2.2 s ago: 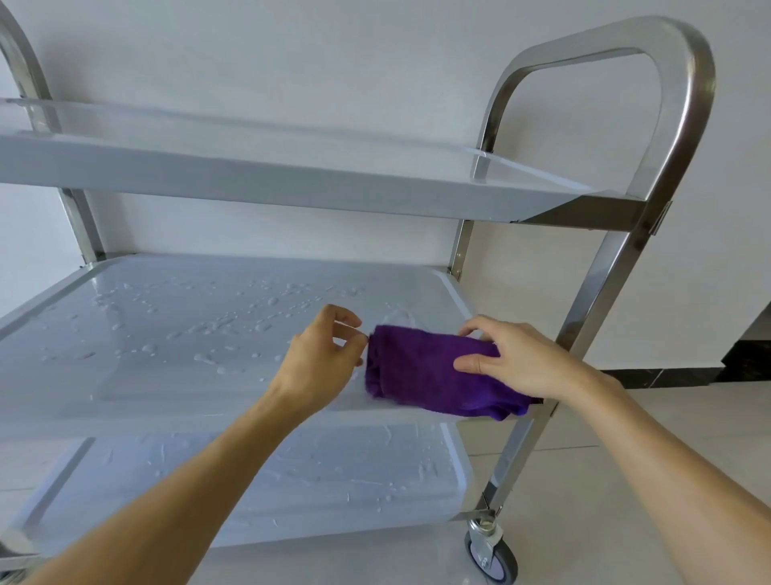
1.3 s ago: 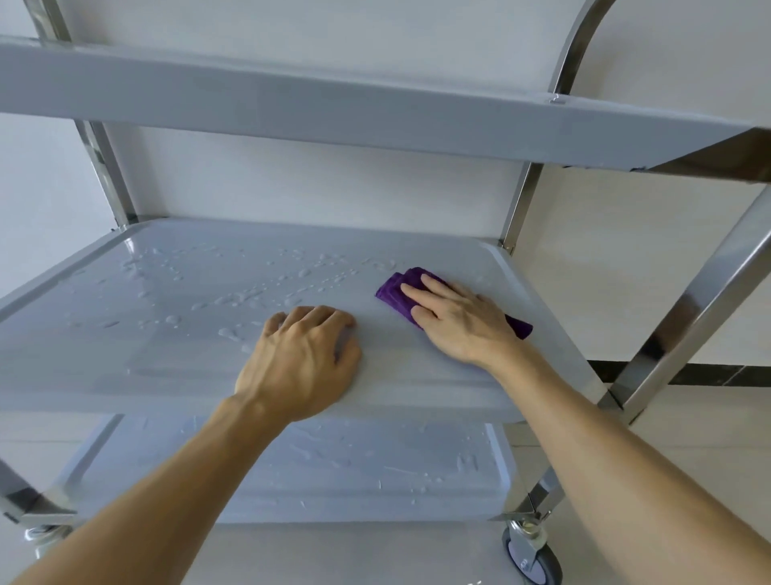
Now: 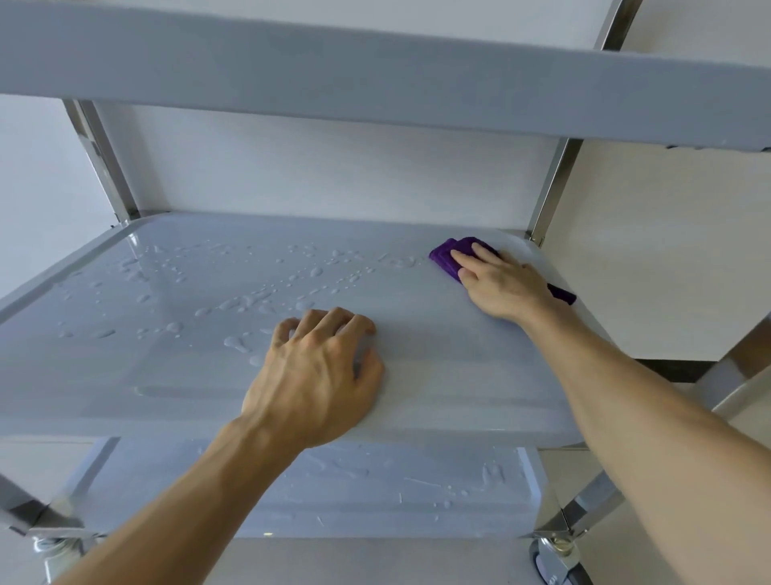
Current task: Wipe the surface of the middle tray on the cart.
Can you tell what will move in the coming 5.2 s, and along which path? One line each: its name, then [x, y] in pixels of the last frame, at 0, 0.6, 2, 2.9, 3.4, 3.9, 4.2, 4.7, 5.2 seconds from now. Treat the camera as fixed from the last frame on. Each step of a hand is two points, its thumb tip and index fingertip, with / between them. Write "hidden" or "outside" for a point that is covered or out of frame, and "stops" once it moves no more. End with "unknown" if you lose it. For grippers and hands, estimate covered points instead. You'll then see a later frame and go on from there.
purple cloth: [488, 270] [520, 260] [404, 329] [329, 434] [368, 391] [250, 407] [312, 386] [95, 396] [40, 388]
left hand: [366, 352]/[368, 338] [367, 352]/[369, 338] [444, 299]/[406, 285] [397, 510]/[363, 342] [388, 458]/[396, 351] [311, 464]/[304, 331] [329, 452]/[343, 347] [134, 452]/[145, 327] [64, 449]/[82, 329]
right hand: [468, 268]/[454, 249] [506, 251]/[497, 236] [500, 333]/[475, 314] [503, 339]/[474, 318] [501, 329]/[477, 318] [418, 330]/[423, 322] [420, 330]/[421, 308] [416, 332]/[419, 327] [221, 347]/[224, 314]

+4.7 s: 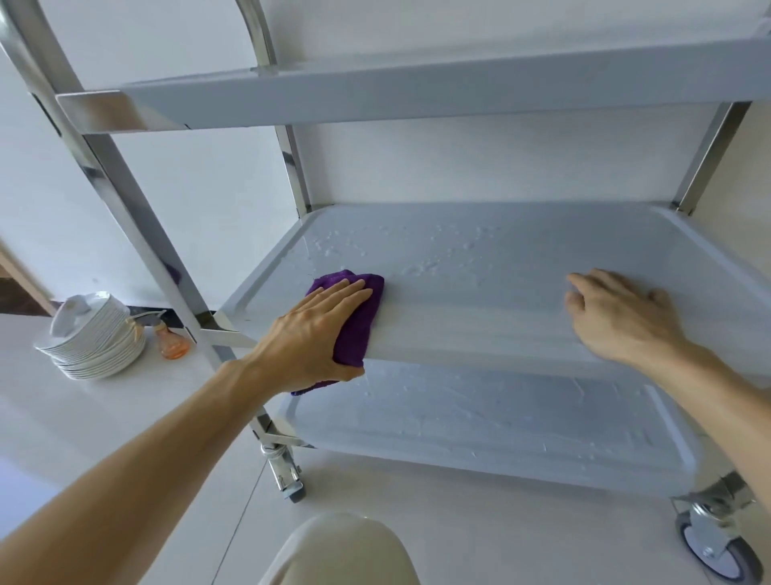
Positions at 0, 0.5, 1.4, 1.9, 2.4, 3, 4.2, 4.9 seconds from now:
purple cloth: [342, 328] [306, 322] [481, 322] [381, 273] [410, 274] [468, 238] [368, 230] [406, 256]
left hand: [367, 369]/[369, 281] [320, 365]/[328, 283] [529, 309]/[508, 272] [409, 259]/[403, 234] [437, 256]/[428, 228] [489, 225]/[488, 206] [385, 220]/[381, 205] [423, 240]/[425, 220]
right hand: [578, 291]/[574, 289] [416, 299]/[409, 276] [571, 282]/[561, 265] [570, 284]/[559, 265] [543, 265]/[540, 250] [546, 261]/[543, 242] [540, 262]/[543, 242] [467, 258]/[470, 250]

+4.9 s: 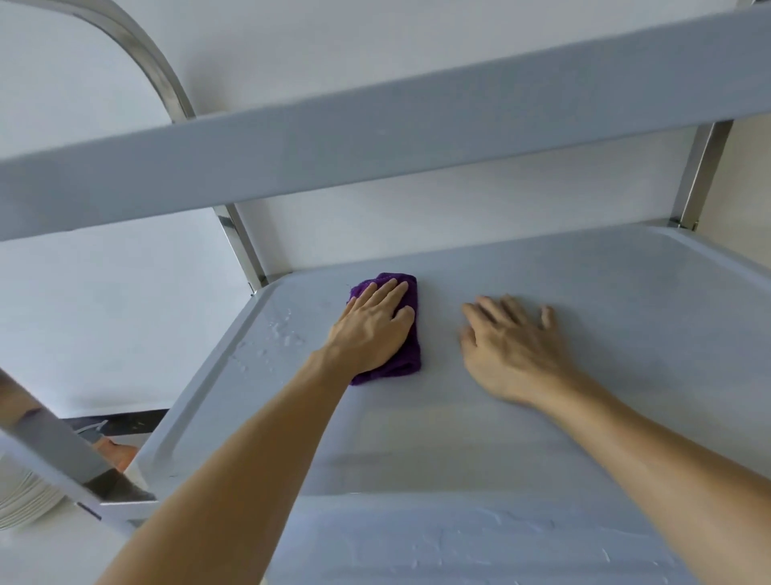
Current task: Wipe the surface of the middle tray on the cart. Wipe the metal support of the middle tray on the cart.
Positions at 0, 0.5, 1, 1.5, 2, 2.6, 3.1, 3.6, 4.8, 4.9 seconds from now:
purple cloth: [385, 328] [285, 316] [352, 307] [248, 328] [275, 416] [367, 481] [186, 501] outside outside outside
left hand: [404, 308]/[402, 281] [308, 297]/[298, 278] [381, 293]/[371, 269] [271, 317]/[270, 298] [326, 400]/[307, 350] [428, 524]/[395, 407] [234, 536]/[233, 432] outside outside outside
right hand: [463, 325]/[463, 312] [448, 326]/[458, 297] [447, 327]/[459, 295] [446, 326]/[458, 295] [453, 325]/[462, 300] [460, 377]/[483, 406] [395, 395]/[392, 401] [297, 459]/[300, 450] [187, 517]/[195, 448] [193, 515]/[201, 451]

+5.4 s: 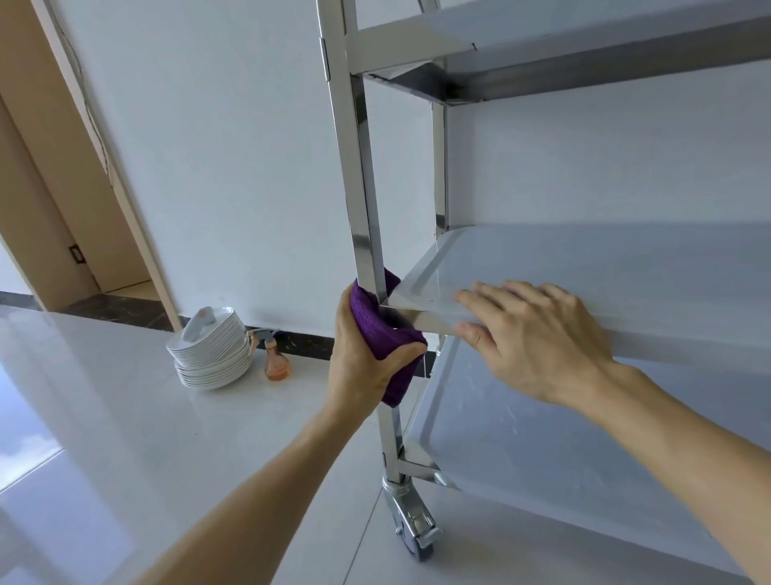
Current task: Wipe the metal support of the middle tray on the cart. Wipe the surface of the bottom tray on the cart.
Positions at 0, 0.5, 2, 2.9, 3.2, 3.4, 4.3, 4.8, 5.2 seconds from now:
purple cloth: [388, 338] [397, 444] [436, 429] [493, 462] [615, 495] [595, 489] [539, 478] [445, 404] [543, 431]
left hand: [422, 348]/[368, 290] [421, 439]/[390, 415] [468, 418]/[440, 395] [491, 530]/[491, 446] [618, 553]/[617, 460] [579, 542]/[594, 450] [570, 480]/[547, 430] [467, 393]/[441, 368] [575, 425]/[556, 386]
right hand: [466, 325]/[469, 302] [462, 325]/[469, 302] [604, 468]/[583, 436] [716, 501]/[695, 458] [720, 504]/[691, 460] [719, 507]/[690, 463] [705, 495]/[686, 456] [687, 491]/[687, 480] [644, 454]/[639, 423]

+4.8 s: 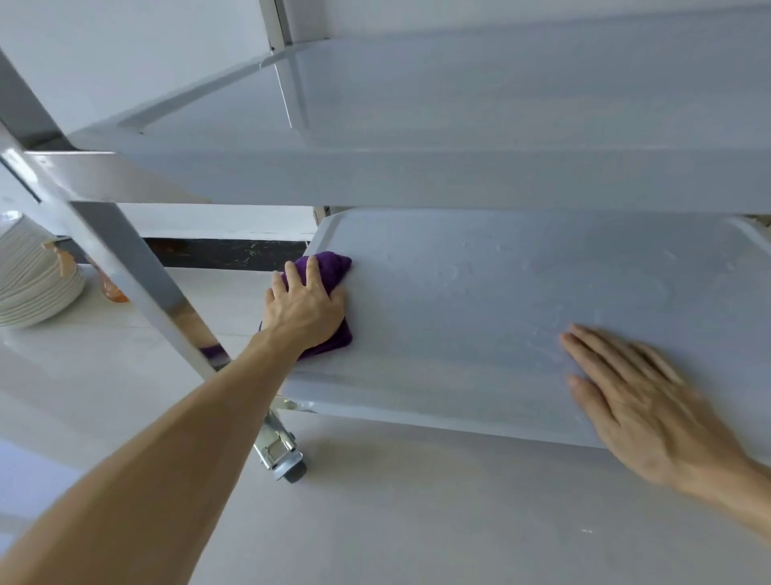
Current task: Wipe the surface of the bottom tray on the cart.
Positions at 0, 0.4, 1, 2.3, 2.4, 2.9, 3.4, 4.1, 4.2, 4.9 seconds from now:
purple cloth: [313, 304] [426, 320] [343, 280] [501, 264] [497, 276] [488, 388] [468, 394] [533, 380] [484, 376] [655, 393]
left hand: [338, 287]/[308, 259] [459, 309]/[442, 264] [364, 267]/[344, 244] [523, 257]/[525, 224] [515, 268]/[522, 234] [513, 360]/[520, 309] [393, 348]/[396, 334] stops
right hand: [571, 370]/[573, 350] [532, 330]/[531, 294] [530, 327]/[530, 290] [534, 329]/[530, 294] [534, 326]/[529, 293] [554, 323]/[530, 297] [414, 444]/[427, 346] [515, 445]/[505, 357] [464, 437]/[454, 347] [631, 447]/[629, 366]

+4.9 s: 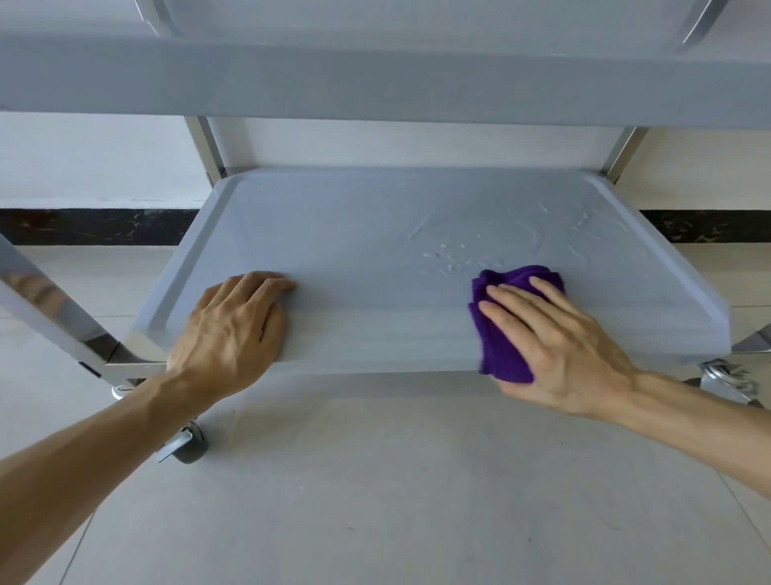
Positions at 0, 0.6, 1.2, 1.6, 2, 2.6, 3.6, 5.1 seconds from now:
purple cloth: [516, 322] [534, 319] [584, 323] [512, 346] [664, 352] [608, 316] [551, 285] [425, 269]
left hand: [274, 303]/[287, 288] [286, 296]/[289, 288] [449, 314]/[448, 292] [430, 332]/[430, 310] [429, 335]/[431, 313] [411, 313]/[415, 284] [376, 304]/[369, 285] [385, 296]/[378, 284]
right hand: [499, 371]/[495, 301] [528, 378]/[513, 303] [579, 378]/[567, 307] [507, 402]/[487, 327] [659, 425]/[631, 329] [533, 278]/[553, 302] [521, 284]/[515, 246] [408, 281]/[387, 250]

